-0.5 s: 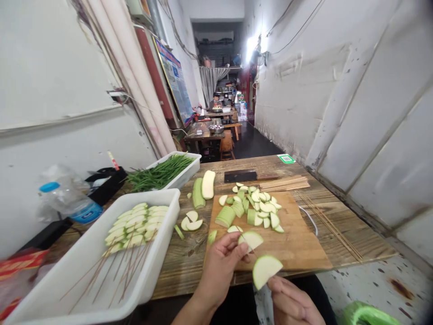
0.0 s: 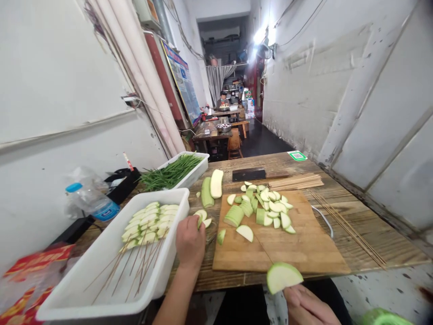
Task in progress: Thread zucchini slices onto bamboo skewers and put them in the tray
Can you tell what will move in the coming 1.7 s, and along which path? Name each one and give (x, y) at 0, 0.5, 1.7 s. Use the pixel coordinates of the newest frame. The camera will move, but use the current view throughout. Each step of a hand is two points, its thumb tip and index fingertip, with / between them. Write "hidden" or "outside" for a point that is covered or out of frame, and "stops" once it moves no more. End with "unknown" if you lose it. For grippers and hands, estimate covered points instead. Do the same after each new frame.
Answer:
bamboo skewer: (274, 256) (281, 252) (262, 262)
large half-moon zucchini slice: (281, 271) (286, 268) (277, 287)
left hand: (202, 224)/(202, 220) (233, 235)/(250, 226) (241, 225)/(242, 222)

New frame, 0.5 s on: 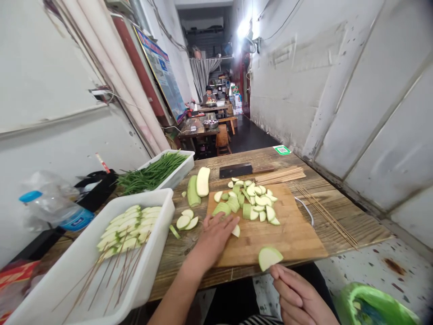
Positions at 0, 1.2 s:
bamboo skewer: (265, 244) (247, 255)
large half-moon zucchini slice: (269, 258) (262, 277)
half-moon zucchini slice: (235, 231) (229, 223)
left hand: (220, 232)/(237, 221) (226, 221)/(228, 218)
right hand: (278, 269)/(277, 279) (268, 293)/(260, 299)

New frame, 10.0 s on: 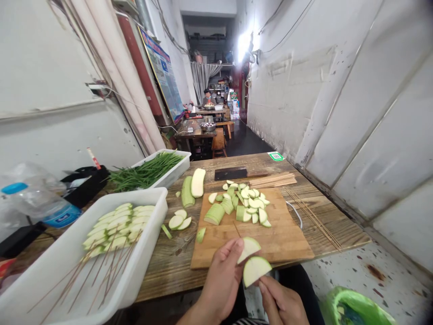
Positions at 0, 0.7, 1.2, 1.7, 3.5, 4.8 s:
bamboo skewer: (241, 237) (238, 236) (257, 250) (279, 266) (293, 245) (291, 240)
large half-moon zucchini slice: (256, 269) (255, 269) (243, 230) (266, 221) (282, 213) (282, 214)
half-moon zucchini slice: (176, 221) (176, 221) (176, 221) (176, 221) (182, 222) (143, 239)
half-moon zucchini slice: (249, 247) (248, 249) (249, 237) (250, 229) hidden hidden
small bunch of zucchini slices: (183, 220) (183, 220) (183, 220) (183, 220) hidden (121, 236)
left hand: (243, 237)/(249, 242) (250, 247)/(252, 253) (223, 235)/(224, 225) (254, 233)/(246, 228) (187, 218)/(185, 217) (119, 224)/(130, 222)
right hand: (262, 288)/(249, 285) (259, 288)/(249, 280) (246, 242)/(241, 244) (267, 229)/(262, 233) (287, 222)/(290, 223) (166, 227)/(165, 226)

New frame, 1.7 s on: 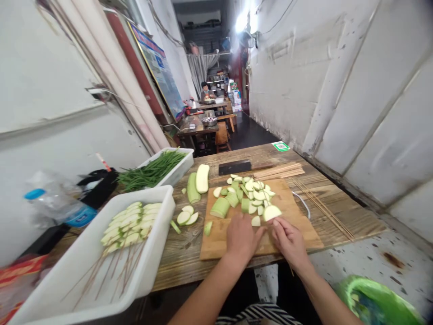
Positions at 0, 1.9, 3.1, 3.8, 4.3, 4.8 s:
bamboo skewer: (287, 257) (301, 236) (299, 231) stops
large half-moon zucchini slice: (272, 213) (288, 205) stops
half-moon zucchini slice: (184, 217) (188, 217) (142, 237) (227, 234) (250, 229) (256, 235)
small bunch of zucchini slices: (191, 216) hidden (126, 234) (201, 221) (231, 232) (216, 219)
left hand: (260, 225)/(252, 220) (194, 212)/(192, 212) (125, 221)/(135, 220) (199, 205)/(205, 208) (240, 226)/(247, 218) (231, 214)/(232, 218)
right hand: (273, 221)/(268, 225) (294, 213)/(298, 214) (173, 222)/(172, 221) (230, 221)/(232, 218) (245, 215)/(243, 217) (249, 218)/(248, 222)

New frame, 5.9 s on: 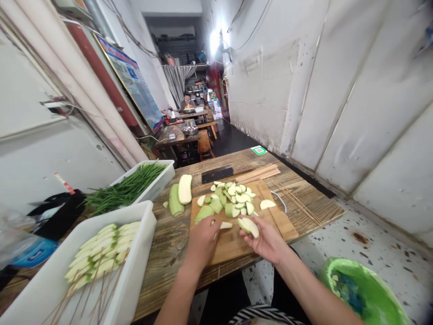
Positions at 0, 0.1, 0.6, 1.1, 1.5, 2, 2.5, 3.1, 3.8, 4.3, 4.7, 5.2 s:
half-moon zucchini slice: (250, 227) (250, 226) (245, 229) (243, 234) (254, 225) (247, 239) (252, 225) (250, 229) (254, 227) (250, 228) (253, 237) (256, 243)
small bunch of zucchini slices: hidden hidden (213, 230) (223, 235) (212, 233) (217, 246) (231, 243) (234, 236) (222, 233) (218, 233) (217, 229) (226, 232)
left hand: (221, 226)/(219, 222) (224, 231)/(224, 220) (212, 214)/(218, 210) (238, 230)/(235, 232) (227, 225)/(226, 224) (227, 237)/(234, 228) (226, 222)/(236, 221) (228, 221)/(230, 215) (228, 223)/(225, 217) (232, 225)/(228, 223) (228, 222)/(227, 212) (242, 227)/(238, 224)
right hand: (249, 213)/(241, 218) (254, 212)/(243, 215) (253, 214)/(242, 215) (242, 226)/(239, 221) (249, 221)/(247, 215) (251, 237)/(239, 232) (250, 230)/(248, 222) (249, 234)/(245, 221) (245, 226)/(243, 230) (241, 229)/(239, 226) (251, 215)/(242, 223) (249, 229)/(243, 229)

